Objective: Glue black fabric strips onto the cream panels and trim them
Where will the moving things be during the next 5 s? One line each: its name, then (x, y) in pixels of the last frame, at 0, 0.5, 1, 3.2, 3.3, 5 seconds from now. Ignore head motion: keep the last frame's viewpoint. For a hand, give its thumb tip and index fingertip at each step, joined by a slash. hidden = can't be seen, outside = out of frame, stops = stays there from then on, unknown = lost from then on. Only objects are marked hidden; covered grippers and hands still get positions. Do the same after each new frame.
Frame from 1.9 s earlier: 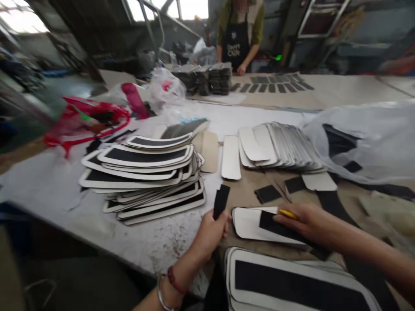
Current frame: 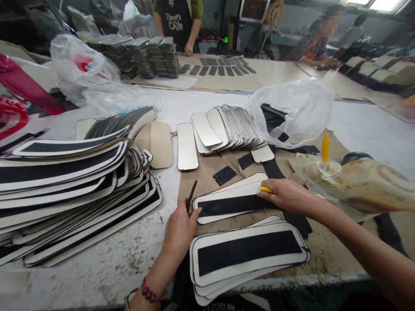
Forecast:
yellow-handled glue brush: (268, 190) (263, 189) (263, 186) outside (393, 230) (346, 217)
bunch of black fabric strips: (191, 199) (207, 218) (207, 217) hidden (178, 219) (187, 209)
black fabric strip: (235, 205) (233, 203) (230, 201) (264, 204) (265, 199) (253, 209)
cream panel: (235, 205) (235, 205) (235, 205) (261, 204) (267, 203) (245, 206)
left hand: (197, 208)/(193, 203) (191, 218)/(205, 207) (188, 219)/(205, 205) unknown
right hand: (258, 193)/(264, 196) (256, 190)/(262, 192) (256, 187)/(261, 187) (366, 186)/(366, 204) (355, 190)/(354, 204) (321, 205)/(322, 217)

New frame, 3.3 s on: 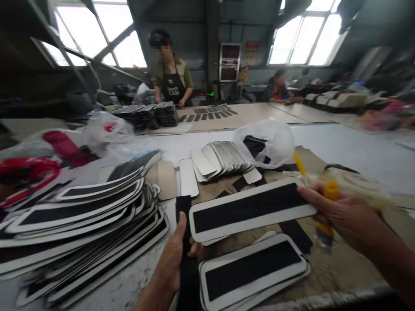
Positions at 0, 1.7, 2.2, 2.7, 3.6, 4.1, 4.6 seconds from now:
yellow-handled glue brush: (327, 212) (309, 213) (305, 208) (322, 224) (310, 231) (308, 225) (309, 230)
bunch of black fabric strips: (185, 233) (191, 226) (190, 224) (190, 223) (186, 240) (187, 231) (186, 236)
black fabric strip: (250, 208) (242, 218) (237, 221) (245, 220) (248, 224) (240, 225) (246, 228)
cream panel: (250, 210) (244, 219) (244, 220) (247, 221) (245, 227) (240, 226) (246, 230)
left hand: (183, 216)/(190, 240) (211, 226)/(205, 230) unknown
right hand: (298, 189)/(306, 200) (289, 206)/(297, 218) (291, 204)/(299, 215) (297, 204)/(301, 218) (287, 211)/(297, 223) (283, 211)/(292, 223) unknown

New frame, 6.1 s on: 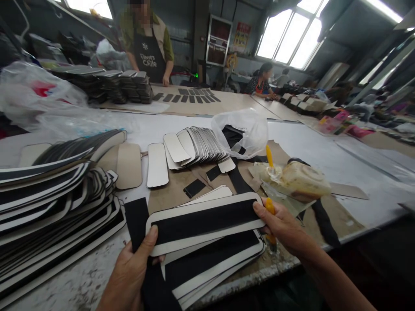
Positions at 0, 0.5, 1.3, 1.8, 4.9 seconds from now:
yellow-handled glue brush: (270, 218) (270, 221) (274, 239) (274, 248) (270, 237)
bunch of black fabric strips: (138, 229) (136, 233) (143, 248) (144, 250) (132, 257)
black fabric strip: (205, 221) (208, 220) (208, 245) (212, 250) (204, 259)
cream panel: (205, 223) (208, 222) (208, 247) (212, 252) (204, 261)
left hand: (166, 227)/(161, 234) (149, 225)/(158, 248) (171, 253)/(164, 261) (160, 252)/(163, 242) (154, 259)/(153, 263)
right hand: (255, 205)/(258, 217) (251, 204)/(262, 219) (255, 226)/(264, 242) (252, 233)/(261, 247) (256, 230)/(261, 247)

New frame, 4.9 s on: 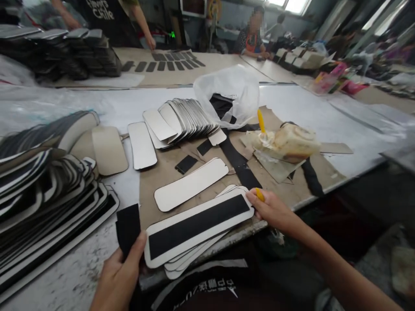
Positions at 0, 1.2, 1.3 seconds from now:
bunch of black fabric strips: (128, 233) (137, 237) (137, 237)
left hand: (150, 232)/(152, 235) (161, 235)/(153, 240) (162, 235)/(154, 238)
right hand: (248, 193)/(253, 207) (240, 198)/(252, 205) (240, 197)/(251, 205)

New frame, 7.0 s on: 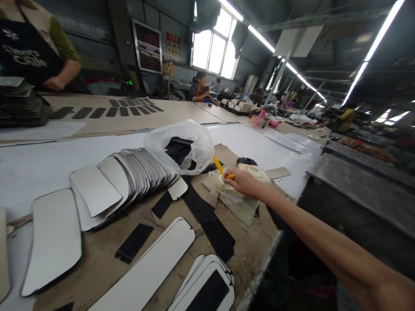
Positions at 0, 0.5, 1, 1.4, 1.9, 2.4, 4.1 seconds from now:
yellow-handled glue brush: (230, 177) (246, 175) (210, 234) outside (186, 251) (178, 265) hidden
right hand: (225, 179)/(225, 179) (247, 168)/(245, 170) (211, 217)/(210, 223) (124, 294)/(129, 295) (182, 248)/(189, 244) (171, 265)/(174, 262) unknown

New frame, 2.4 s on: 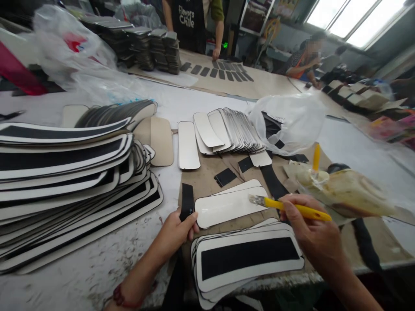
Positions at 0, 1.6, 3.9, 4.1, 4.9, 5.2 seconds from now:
bunch of black fabric strips: (187, 204) hidden hidden hidden (103, 242) (163, 207)

